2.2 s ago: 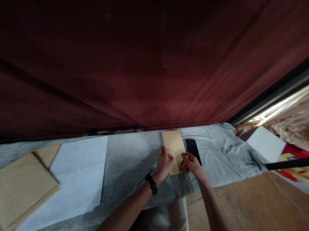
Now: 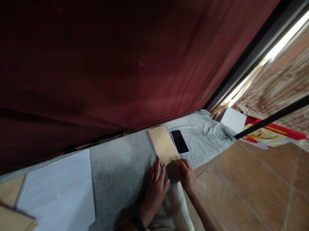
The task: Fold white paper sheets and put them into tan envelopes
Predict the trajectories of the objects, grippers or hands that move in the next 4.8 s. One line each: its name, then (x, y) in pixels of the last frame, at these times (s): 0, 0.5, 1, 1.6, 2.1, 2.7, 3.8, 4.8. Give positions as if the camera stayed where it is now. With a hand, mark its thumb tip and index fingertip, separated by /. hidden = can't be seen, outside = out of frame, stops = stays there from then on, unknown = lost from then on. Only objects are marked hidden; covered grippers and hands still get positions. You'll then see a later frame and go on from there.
white paper sheet: (59, 191) (59, 191) (59, 191) (59, 191) (42, 216) (39, 219) (112, 181) (104, 181)
left hand: (165, 180)/(165, 166) (165, 180)/(166, 166) (131, 189)/(128, 176) (92, 205)/(81, 200) (90, 204)/(86, 200) (83, 207)/(86, 200) (100, 184)/(97, 177) (89, 182)/(90, 178)
right hand: (180, 167)/(175, 161) (182, 167)/(179, 166) (149, 166)/(142, 160) (135, 187)/(129, 180) (136, 187)/(129, 180) (137, 186)/(129, 181) (137, 163)/(138, 161) (135, 161)/(138, 158)

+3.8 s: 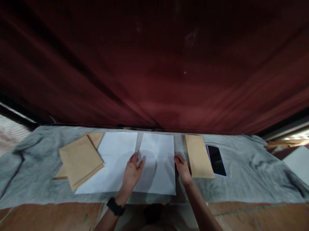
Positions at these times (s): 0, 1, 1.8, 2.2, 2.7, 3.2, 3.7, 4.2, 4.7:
white paper sheet: (156, 162) (158, 157) (158, 169) (158, 166) (165, 131) (159, 168) (170, 177) (162, 163) (159, 168)
white paper sheet: hidden hidden hidden hidden hidden hidden hidden (162, 161) (159, 166)
left hand: (142, 160)/(141, 153) (144, 153)/(143, 151) (146, 163)/(143, 158) (148, 159)/(145, 157) (147, 137)/(146, 133) (143, 158)/(144, 158) (139, 162)/(142, 160) (146, 156)/(144, 156) (145, 162)/(143, 162)
right hand: (173, 158)/(172, 157) (176, 155)/(177, 153) (177, 177)/(177, 166) (174, 165)/(175, 163) (186, 142)/(184, 141) (176, 167)/(174, 160) (192, 166)/(186, 162) (181, 156)/(181, 150) (171, 202)/(167, 182)

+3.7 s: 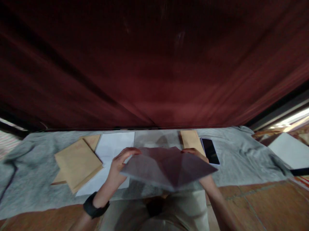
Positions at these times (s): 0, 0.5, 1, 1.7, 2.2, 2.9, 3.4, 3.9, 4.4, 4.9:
white paper sheet: (167, 167) (159, 157) (156, 163) (154, 168) (145, 167) (161, 164) (160, 161) stops
white paper sheet: hidden (159, 156) (156, 162) (153, 168) (144, 167) (115, 161) (113, 160) (109, 160) stops
left hand: (137, 157)/(139, 156) (144, 153)/(142, 154) (143, 159)/(141, 159) (143, 159)/(138, 162) (132, 158)/(127, 160) (99, 155)/(99, 152) (100, 152)/(99, 146) (153, 177)/(151, 164) (154, 190)/(160, 174) (154, 186)/(161, 176)
right hand: (186, 156)/(181, 153) (177, 150)/(177, 145) (170, 193)/(165, 175) (181, 170)/(177, 164) (164, 159)/(164, 164) (177, 157)/(177, 161) (176, 155)/(175, 151) (176, 155)/(176, 146) (175, 192)/(170, 177) (180, 187)/(172, 180)

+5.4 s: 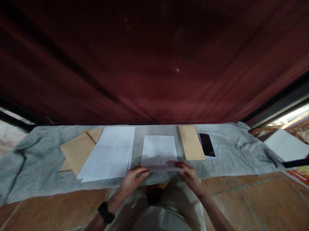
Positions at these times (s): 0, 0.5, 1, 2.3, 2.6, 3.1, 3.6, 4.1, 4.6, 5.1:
white paper sheet: (159, 154) (161, 146) (160, 147) (159, 146) (159, 147) (160, 147) (159, 147) (162, 141) (153, 146) (153, 149)
left hand: (147, 174)/(149, 172) (147, 148)/(146, 149) (145, 149)/(144, 142) (160, 150)/(161, 143) (156, 152)/(152, 143) (148, 154)/(147, 145) (150, 150)/(148, 142) (151, 147)/(148, 142) (147, 154)/(145, 151) (149, 155)/(152, 150)
right hand: (179, 170)/(175, 167) (176, 150)/(175, 146) (175, 150)/(176, 142) (163, 152)/(161, 143) (164, 152)/(164, 143) (154, 161)/(155, 150) (158, 160)/(155, 149) (165, 141)/(165, 141) (155, 165)/(153, 154) (164, 167)/(152, 161)

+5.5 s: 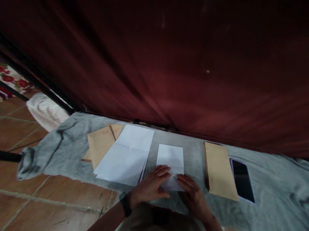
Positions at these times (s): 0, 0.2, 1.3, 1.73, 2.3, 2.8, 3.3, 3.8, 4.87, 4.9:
white paper sheet: (170, 165) (170, 164) (171, 155) (170, 154) (171, 156) (171, 156) (172, 156) (170, 155) stops
left hand: (169, 198)/(174, 177) (163, 184)/(168, 179) (159, 154)/(158, 155) (159, 151)/(157, 152) (159, 152)/(157, 154) (159, 154)/(157, 155) (160, 151)/(157, 151) (161, 151)/(158, 151) (165, 155)/(165, 151) (166, 156)/(167, 151)
right hand: (183, 190)/(175, 180) (184, 187)/(178, 178) (183, 159)/(183, 160) (183, 156)/(184, 157) (183, 156)/(184, 158) (185, 161)/(184, 163) (184, 156)/(185, 159) (174, 160)/(174, 152) (172, 161)/(176, 151) (172, 161)/(176, 151)

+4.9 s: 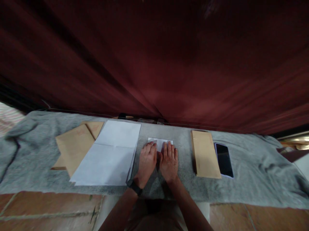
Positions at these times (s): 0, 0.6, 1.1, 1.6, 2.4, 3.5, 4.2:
white paper sheet: (159, 146) (161, 148) (160, 148) (160, 148) (161, 146) (156, 171) (159, 175)
left hand: (155, 150)/(156, 145) (157, 155)/(156, 144) (153, 157)/(151, 146) (158, 167)/(158, 155) (152, 158)/(157, 155) (149, 160)/(149, 160) (152, 163)/(150, 161)
right hand: (161, 154)/(165, 144) (170, 154)/(172, 143) (167, 157)/(168, 147) (170, 157)/(170, 147) (160, 159)/(158, 151) (160, 174)/(163, 162) (159, 190)/(160, 173)

